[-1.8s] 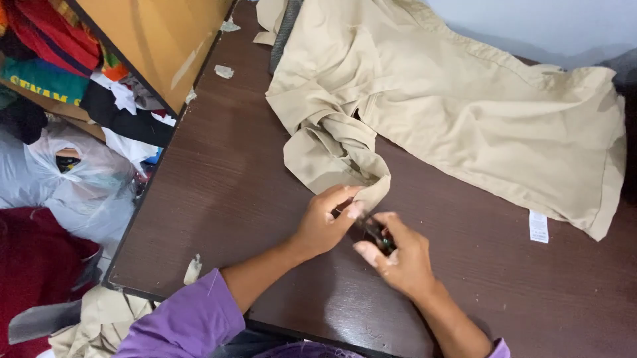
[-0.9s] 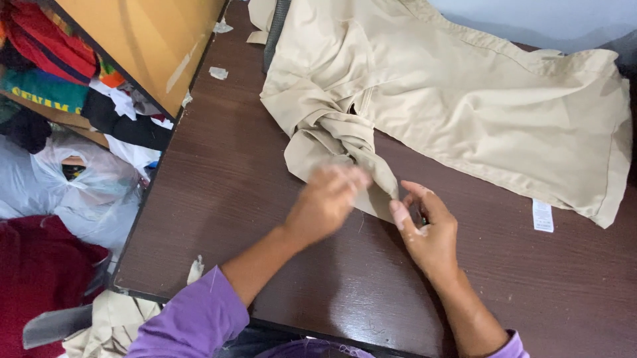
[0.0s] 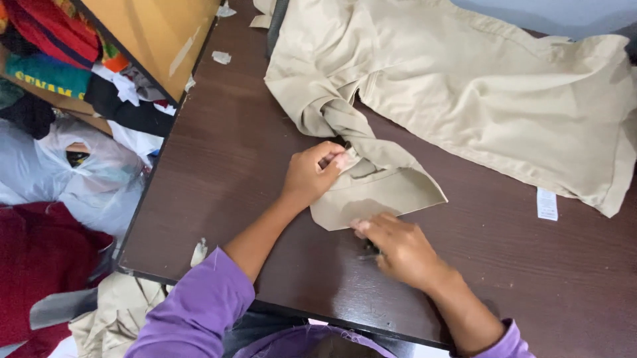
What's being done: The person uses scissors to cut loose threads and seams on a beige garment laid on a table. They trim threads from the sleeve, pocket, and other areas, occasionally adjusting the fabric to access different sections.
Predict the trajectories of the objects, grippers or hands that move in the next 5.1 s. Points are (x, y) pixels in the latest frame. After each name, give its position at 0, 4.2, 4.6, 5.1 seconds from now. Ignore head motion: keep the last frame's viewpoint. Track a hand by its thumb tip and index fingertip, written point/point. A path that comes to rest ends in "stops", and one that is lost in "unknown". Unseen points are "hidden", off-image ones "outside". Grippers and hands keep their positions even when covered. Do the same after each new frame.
beige long-sleeved shirt: (420, 72) (371, 200) (363, 79) (389, 73)
black thread snips: (370, 248) hidden (377, 161) (368, 168)
left hand: (342, 160)/(344, 151) (353, 165)/(345, 168) (333, 159)/(338, 145) (343, 162)/(349, 149)
right hand: (374, 243)/(360, 228) (326, 164)/(321, 160) (357, 148)/(355, 145) (356, 156)/(355, 151)

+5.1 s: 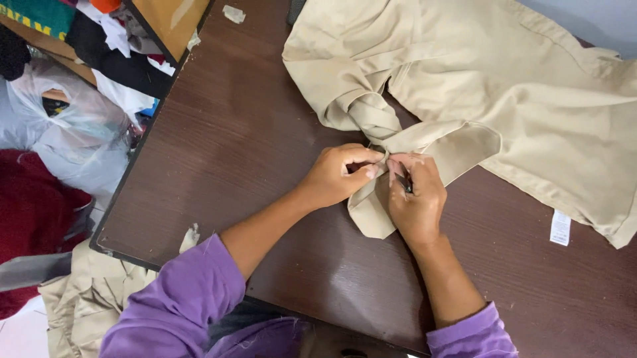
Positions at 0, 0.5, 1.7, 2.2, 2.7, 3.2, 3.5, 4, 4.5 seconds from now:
beige long-sleeved shirt: (453, 70) (480, 61) stops
black thread snips: (405, 180) (435, 175) (423, 200) (421, 187) (430, 187) (431, 180) (415, 193) (417, 185) (405, 172)
left hand: (375, 168)/(384, 153) (373, 159)/(381, 143) (354, 148)/(364, 137) (372, 169)/(384, 155) (363, 158)/(371, 144) (370, 158)/(375, 142) (385, 177)/(393, 161) (382, 175)/(393, 163) (376, 160)/(381, 148)
right hand: (392, 163)/(393, 158) (416, 159)/(414, 151) (397, 212)/(391, 212) (404, 174)/(410, 168) (402, 188)/(395, 187) (395, 174)/(397, 168) (398, 174)/(399, 164) (393, 188)/(391, 183) (391, 178)/(396, 174)

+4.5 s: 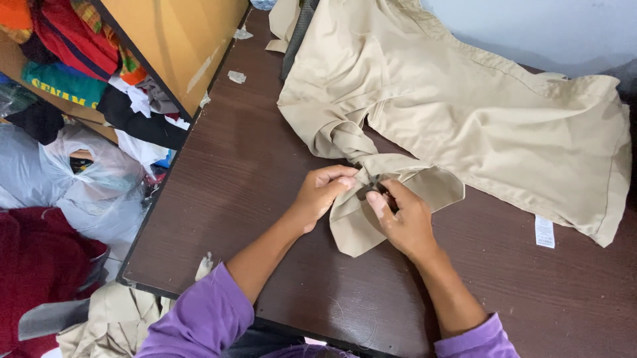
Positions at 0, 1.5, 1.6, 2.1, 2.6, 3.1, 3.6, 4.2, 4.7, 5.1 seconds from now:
black thread snips: (380, 190) (386, 203) (385, 209) (461, 177) (478, 177) (370, 220) (345, 242) (402, 208) (394, 211) (391, 220)
left hand: (354, 182)/(358, 171) (350, 174)/(353, 162) (349, 173)/(353, 162) (352, 183)/(349, 170) (344, 184)/(342, 170) (352, 178)/(352, 162) (353, 181)/(349, 152) (352, 187)/(355, 160) (362, 199)/(369, 184) (365, 205)/(372, 189)
right hand: (368, 196)/(374, 192) (359, 202)/(363, 192) (357, 202)/(360, 194) (448, 164)/(455, 169) (467, 170)/(481, 160) (356, 217)/(365, 201) (348, 233)/(341, 230) (385, 192)/(383, 189) (380, 197)/(380, 189) (384, 204)/(386, 203)

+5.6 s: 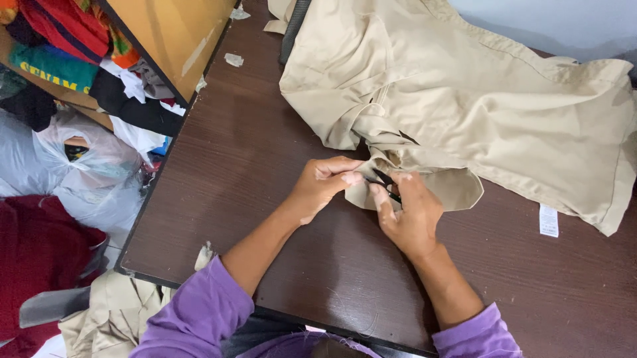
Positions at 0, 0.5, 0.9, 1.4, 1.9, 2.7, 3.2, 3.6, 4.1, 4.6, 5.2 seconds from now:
beige long-sleeved shirt: (433, 84) (432, 84) (434, 85) (430, 84) (432, 84) (433, 84) (434, 82) (437, 76) (428, 79) (424, 79) (397, 76)
black thread snips: (386, 185) (384, 184) (383, 182) (384, 182) (385, 180) (389, 182) (486, 162) (452, 169) (415, 179) (421, 177) (417, 181)
left hand: (362, 176)/(365, 163) (364, 183)/(367, 167) (364, 184)/(366, 167) (363, 173)/(369, 159) (358, 167)/(366, 155) (358, 169)/(367, 157) (328, 153)/(337, 129) (357, 189)/(369, 180) (348, 165)/(353, 154) (339, 167)/(341, 142) (241, 123)/(279, 119)
right hand: (375, 184)/(386, 175) (373, 184)/(386, 175) (372, 183)/(384, 176) (376, 183)/(385, 177) (376, 181)/(381, 178) (383, 179)/(384, 179) (455, 151)/(456, 154) (423, 173)/(420, 172) (392, 174)/(375, 171) (394, 182)/(402, 198) (393, 181)/(384, 180)

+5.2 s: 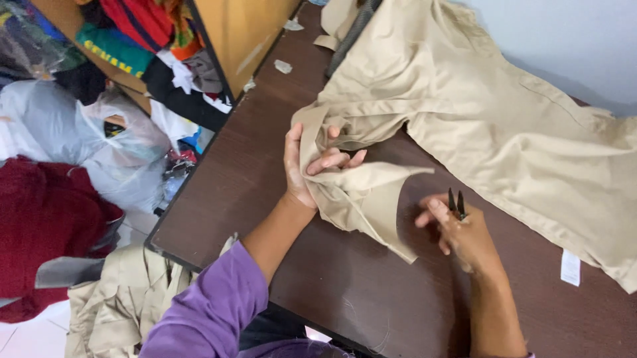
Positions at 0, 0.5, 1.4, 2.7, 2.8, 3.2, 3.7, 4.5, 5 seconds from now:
beige long-sleeved shirt: (458, 104) (448, 109) (480, 121) (503, 140) (506, 137) (498, 132) (497, 130) (500, 130) (484, 128)
black thread snips: (457, 207) (433, 209) (617, 261) (449, 200) (464, 197) (454, 199) (454, 201) (450, 200) (449, 207)
left hand: (296, 126)/(336, 128) (299, 128)/(341, 137) (389, 179)/(393, 177) (406, 156)/(399, 156) (400, 163)/(394, 165) (416, 191)/(412, 182) (420, 189)/(416, 186) (414, 187)/(413, 181) (402, 176)/(405, 178)
right hand: (433, 204)/(422, 201) (426, 191)/(409, 175) outside/(584, 259) (432, 185)/(422, 187) (446, 184)/(437, 183) (428, 187)/(434, 178) (429, 190)/(430, 189) (428, 194)/(422, 199) (441, 198)/(437, 186)

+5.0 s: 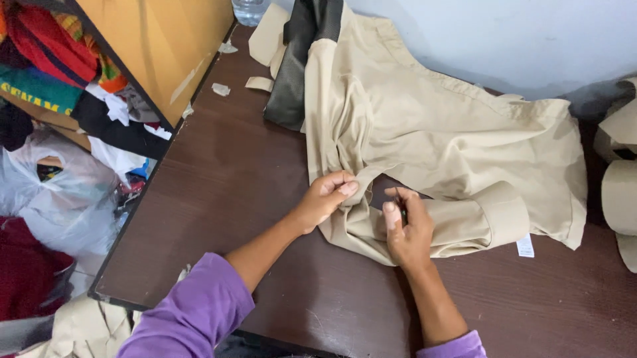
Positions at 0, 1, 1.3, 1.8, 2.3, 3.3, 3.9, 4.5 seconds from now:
beige long-sleeved shirt: (420, 131) (422, 138) (426, 133) (433, 123) stops
black thread snips: (400, 209) (386, 203) (545, 216) (467, 198) (464, 202) (467, 239) (454, 228) (565, 253)
left hand: (355, 185)/(358, 187) (359, 191)/(362, 190) (364, 226)/(367, 203) (322, 170)/(333, 151) (387, 240)/(386, 185) (392, 251)/(395, 197) (390, 229)/(388, 208) (386, 267)/(389, 253)
right hand: (391, 202)/(387, 191) (381, 203)/(388, 198) (534, 200)/(529, 203) (444, 198)/(443, 195) (439, 207)/(449, 177) (441, 231)/(447, 250) (427, 238)/(428, 227) (560, 256)/(534, 266)

